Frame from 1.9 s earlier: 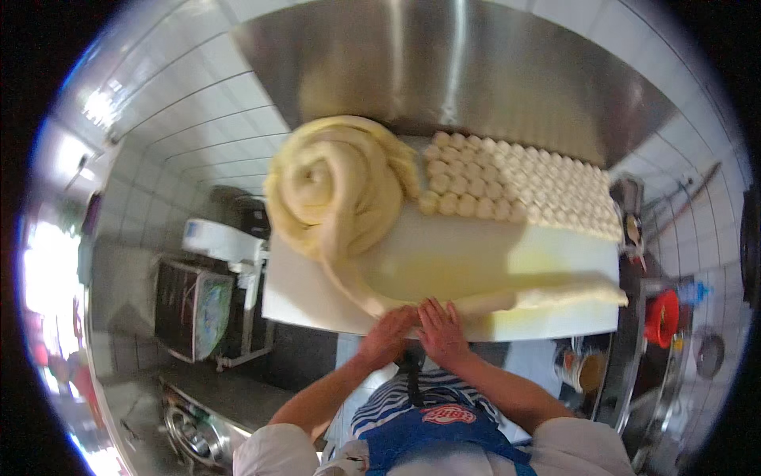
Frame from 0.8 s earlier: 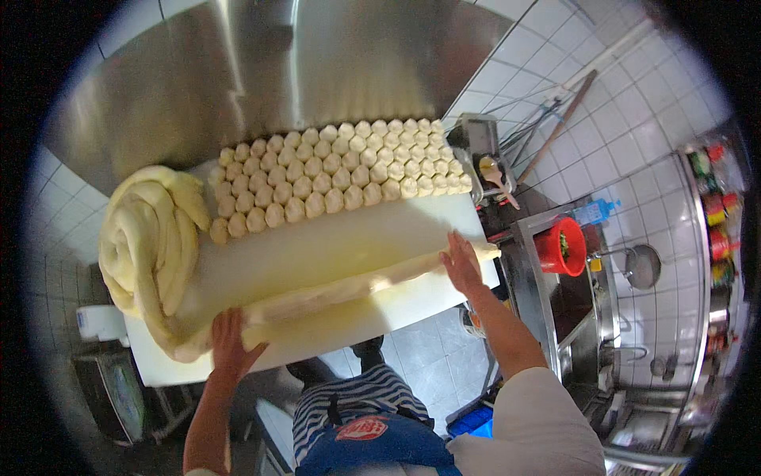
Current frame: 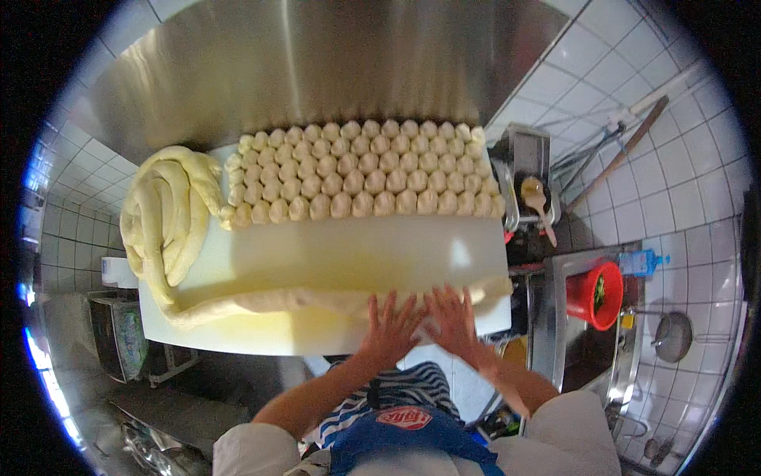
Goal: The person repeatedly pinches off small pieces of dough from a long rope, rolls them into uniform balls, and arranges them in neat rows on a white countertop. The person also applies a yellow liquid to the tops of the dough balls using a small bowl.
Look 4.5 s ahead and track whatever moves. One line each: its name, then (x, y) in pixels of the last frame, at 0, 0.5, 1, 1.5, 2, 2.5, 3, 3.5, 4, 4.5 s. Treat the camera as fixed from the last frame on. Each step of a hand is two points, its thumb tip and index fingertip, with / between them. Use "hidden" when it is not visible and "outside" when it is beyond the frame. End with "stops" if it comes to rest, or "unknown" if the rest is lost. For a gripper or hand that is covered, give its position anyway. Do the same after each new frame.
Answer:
long coiled dough rope: (164, 256) (165, 263) (172, 252) (162, 257) (167, 253) (164, 254) (177, 246) (174, 253) (174, 252) (181, 249)
left hand: (418, 345)/(425, 309) (426, 310)/(410, 275) (297, 321)/(288, 305) (183, 308)/(174, 289) (262, 314)/(257, 287) (259, 299)/(257, 280) (274, 282)/(269, 276) (272, 287)/(268, 277) (260, 306)/(259, 289) (268, 281)/(265, 274)
right hand: (424, 324)/(429, 295) (432, 299)/(439, 270) (425, 288)/(426, 264) (266, 308)/(267, 288) (276, 284)/(281, 281) (246, 286)/(255, 282) (239, 250)/(257, 239) (241, 234)/(258, 226) (252, 285)/(263, 289) (256, 245)/(280, 236)

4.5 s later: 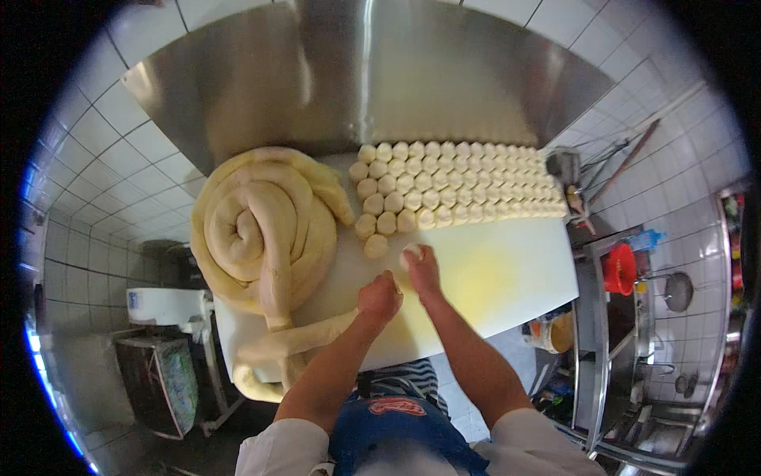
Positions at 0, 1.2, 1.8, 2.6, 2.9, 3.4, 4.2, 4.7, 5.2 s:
small dough ball: (410, 255) (396, 242) stops
small dough ball: hidden (420, 260) (416, 239) stops
left hand: (395, 290)/(387, 283) (392, 292)/(384, 286) (393, 318)/(385, 284) (377, 294)/(369, 286) (390, 303)/(375, 283) (388, 300)/(382, 287) (431, 295)/(419, 278) (414, 302)/(407, 295) (401, 290)/(394, 285)
right hand: (402, 252)/(417, 242) (411, 257)/(418, 254) (381, 291)/(386, 289) (433, 243)/(442, 238) (408, 257)/(433, 248) (383, 282)/(389, 282) (442, 238)/(453, 235) (415, 282)/(417, 281) (467, 239)/(474, 232)

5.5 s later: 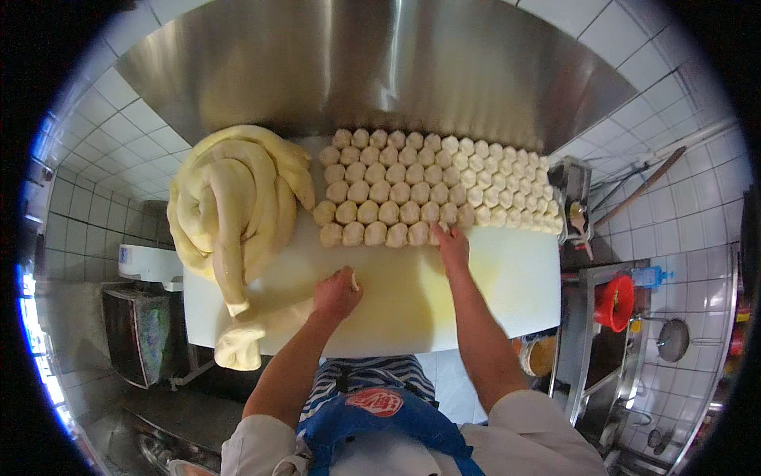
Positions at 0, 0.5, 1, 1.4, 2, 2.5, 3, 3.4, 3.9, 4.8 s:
long coiled dough rope: (231, 240) (239, 249) (221, 271) (242, 238) (232, 242) (232, 245) (236, 241) (234, 248) (233, 239) (235, 250)
small dough ball: hidden hidden (460, 275) (456, 237) stops
small dough ball: hidden hidden hidden hidden hidden (436, 305) (473, 232) stops
small dough ball: hidden hidden hidden hidden hidden hidden hidden hidden (485, 257) (491, 235)
left hand: (359, 289)/(349, 275) (352, 297)/(344, 282) (219, 213)/(218, 202) (471, 297)/(469, 283) (458, 304)/(452, 272) (455, 279)/(450, 271) (450, 284)/(436, 270) (454, 303)/(449, 278) (435, 283)/(427, 278) (448, 308)/(441, 298)
right hand: (433, 228)/(446, 225) (346, 279)/(351, 280) (456, 265)/(466, 258) (453, 240)/(457, 233) (456, 277)/(455, 279) (447, 277)/(451, 273) (464, 230)/(473, 231) (459, 280)/(457, 278) (477, 253)/(481, 250) (451, 288)/(451, 290)

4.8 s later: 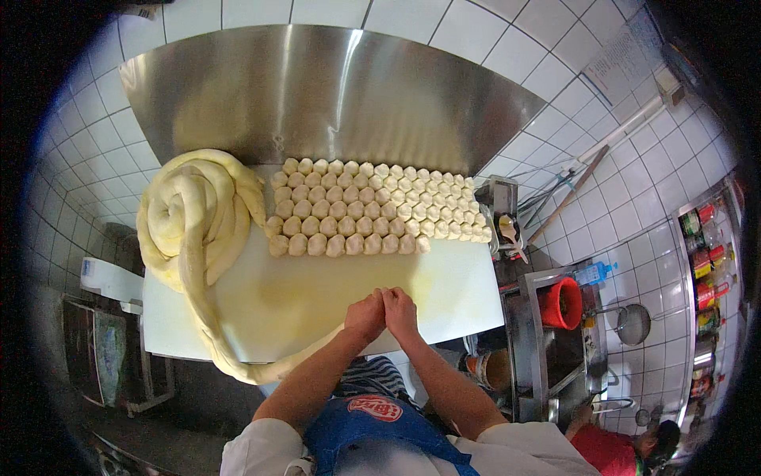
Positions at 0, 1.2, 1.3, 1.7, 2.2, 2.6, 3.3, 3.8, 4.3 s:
long coiled dough rope: (195, 256) (190, 259) (189, 260) (198, 248) (265, 208) (237, 220) (225, 224) (228, 222) (242, 212)
small dough ball: hidden hidden hidden (376, 314) (445, 251) (449, 245) stops
small dough ball: hidden hidden hidden hidden hidden hidden hidden (441, 278) (457, 249)
left hand: (388, 310)/(381, 302) (370, 316)/(360, 300) (370, 314)/(361, 301) (351, 294)/(345, 292) (445, 299)/(438, 294) (440, 316)/(432, 288) (445, 312)/(444, 287) (423, 281)/(420, 275) (430, 286)/(417, 274)
right hand: (388, 290)/(389, 295) (364, 295)/(367, 299) (366, 294)/(369, 297) (386, 291)/(388, 292) (443, 252)/(445, 250) (429, 283)/(427, 284) (452, 289)/(449, 292) (443, 267)/(443, 269) (454, 246)/(461, 249)

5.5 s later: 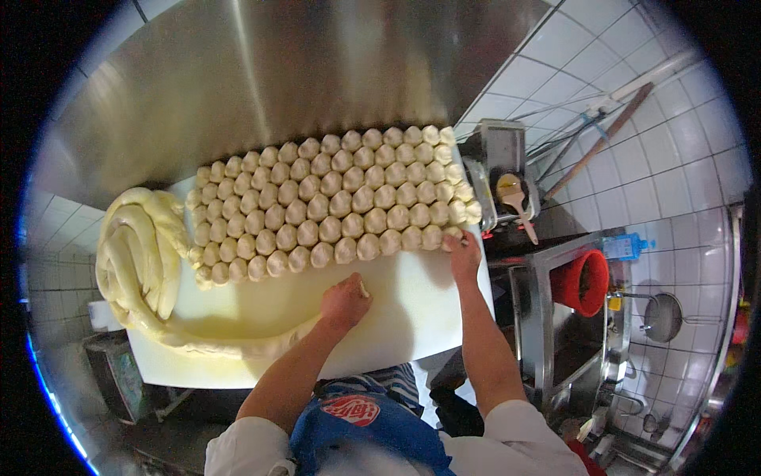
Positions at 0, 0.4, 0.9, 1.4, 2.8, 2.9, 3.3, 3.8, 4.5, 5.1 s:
small black bowl: (510, 190) (510, 190) (510, 190) (510, 190) (508, 190) (510, 186) (366, 220) (195, 284) (185, 244) (173, 249)
pink pastry brush: (517, 205) (517, 205) (517, 205) (517, 205) (519, 204) (523, 197) (387, 218) (203, 283) (189, 238) (259, 171)
small dough ball: hidden hidden (390, 291) (464, 237) (466, 235) (466, 235) hidden hidden hidden hidden
left hand: (366, 294)/(357, 286) (370, 327)/(363, 293) (371, 300)/(366, 291) (347, 298)/(336, 290) (315, 340)/(296, 319) (306, 335)/(295, 320) (301, 273)/(309, 250) (199, 295)/(207, 271) (197, 263)/(202, 243) (168, 275)/(175, 263)
right hand: (449, 236)/(458, 231) (365, 297)/(376, 292) (366, 299)/(373, 293) (465, 237)/(471, 229) (505, 215)/(509, 210) (516, 205)/(517, 206) (403, 228)/(398, 224) (249, 260)/(249, 257) (229, 222)/(235, 221) (300, 168)/(300, 168)

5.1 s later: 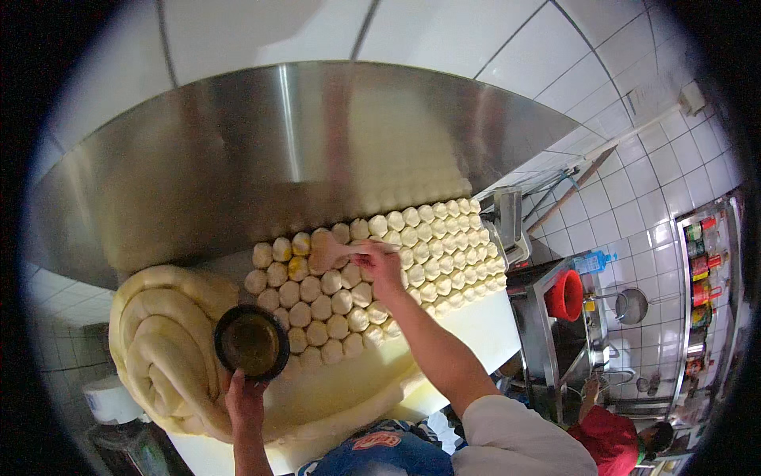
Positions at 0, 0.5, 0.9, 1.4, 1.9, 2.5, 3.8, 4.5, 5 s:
small black bowl: (251, 343) (267, 350) (238, 384) (256, 389) (278, 380) (335, 351) (247, 429) (240, 405) (233, 402)
pink pastry brush: (339, 250) (489, 210) (346, 265) (426, 270) (427, 253) (375, 357) (296, 358) (383, 303) (469, 247)
left hand: (238, 370)/(234, 353) (255, 382)/(249, 362) (229, 413)/(225, 394) (240, 416)/(241, 396) (262, 407)/(259, 389) (322, 370)/(306, 346) (242, 451)/(239, 428) (236, 428)/(231, 406) (235, 429)/(227, 402)
right hand: (371, 244)/(365, 243) (494, 209)/(493, 206) (350, 286)/(344, 273) (435, 261)/(431, 259) (409, 258)/(411, 257) (387, 329)/(377, 326) (298, 353)/(293, 346) (385, 305)/(382, 293) (480, 232)/(480, 233)

